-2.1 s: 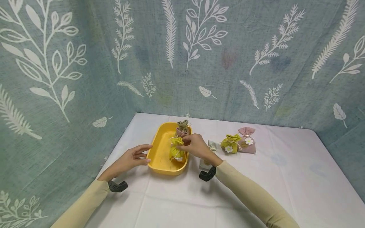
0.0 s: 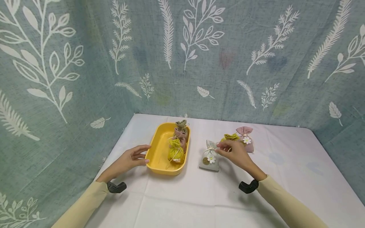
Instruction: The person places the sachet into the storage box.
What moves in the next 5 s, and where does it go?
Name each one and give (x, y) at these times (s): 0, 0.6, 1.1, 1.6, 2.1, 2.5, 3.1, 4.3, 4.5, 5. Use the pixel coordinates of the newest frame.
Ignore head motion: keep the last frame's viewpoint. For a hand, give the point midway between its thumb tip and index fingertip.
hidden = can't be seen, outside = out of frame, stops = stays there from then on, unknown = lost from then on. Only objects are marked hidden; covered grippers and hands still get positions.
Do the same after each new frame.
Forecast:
pale gray fabric sachet: (210, 157) (210, 157) (210, 157) (210, 157) (210, 159) (210, 159) (209, 158) (202, 150) (201, 150) (193, 147)
right hand: (209, 149) (210, 153) (207, 151) (204, 154) (206, 157) (206, 157) (207, 156) (199, 149) (197, 148) (189, 145)

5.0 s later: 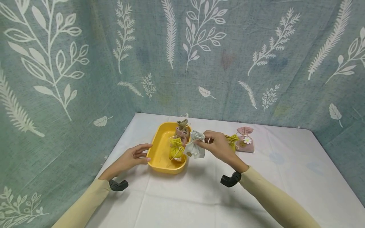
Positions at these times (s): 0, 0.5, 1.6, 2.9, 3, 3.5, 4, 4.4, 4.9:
pale gray fabric sachet: (195, 146) (184, 142) (165, 132) (168, 124) (167, 125) (168, 130) stops
right hand: (190, 144) (181, 140) (164, 131) (161, 123) (161, 123) (162, 121) (170, 119) (181, 122) (197, 127)

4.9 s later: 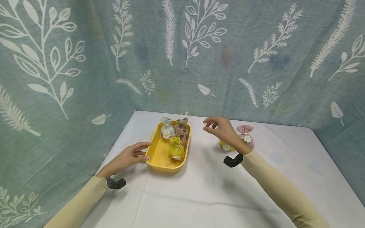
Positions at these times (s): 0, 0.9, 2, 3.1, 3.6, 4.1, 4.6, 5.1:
yellow fabric sachet: (226, 146) (226, 146) (228, 143) (227, 142) (227, 142) (225, 142) (222, 141) (217, 140)
right hand: (197, 126) (223, 135) (221, 140) (224, 141) (223, 141) (220, 140) (216, 139) (212, 137)

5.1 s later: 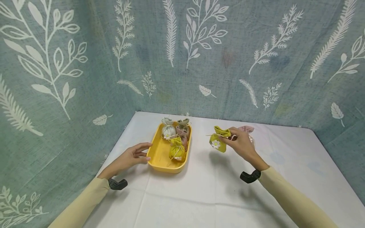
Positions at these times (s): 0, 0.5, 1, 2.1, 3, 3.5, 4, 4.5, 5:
yellow fabric sachet: (218, 140) (212, 137) (203, 134) (176, 129) (163, 132) (161, 145) stops
right hand: (213, 138) (207, 135) (197, 131) (171, 127) (157, 130) (160, 133) (169, 128) (190, 126) (207, 128)

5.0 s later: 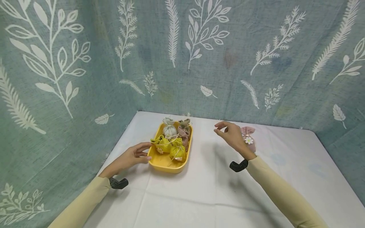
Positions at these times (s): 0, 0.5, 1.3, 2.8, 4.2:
pink fabric sachet: (248, 139) (248, 139) (248, 139) (247, 143) (237, 139)
right hand: (208, 128) (227, 129) (246, 134) (241, 139) (232, 136)

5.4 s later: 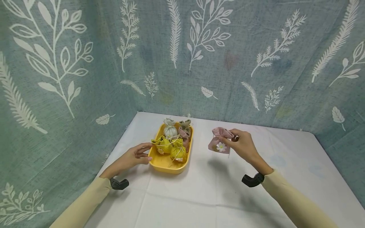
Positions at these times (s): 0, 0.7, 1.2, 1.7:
pink fabric sachet: (220, 141) (204, 144) (188, 146) (176, 149)
right hand: (216, 139) (199, 142) (183, 143) (172, 147)

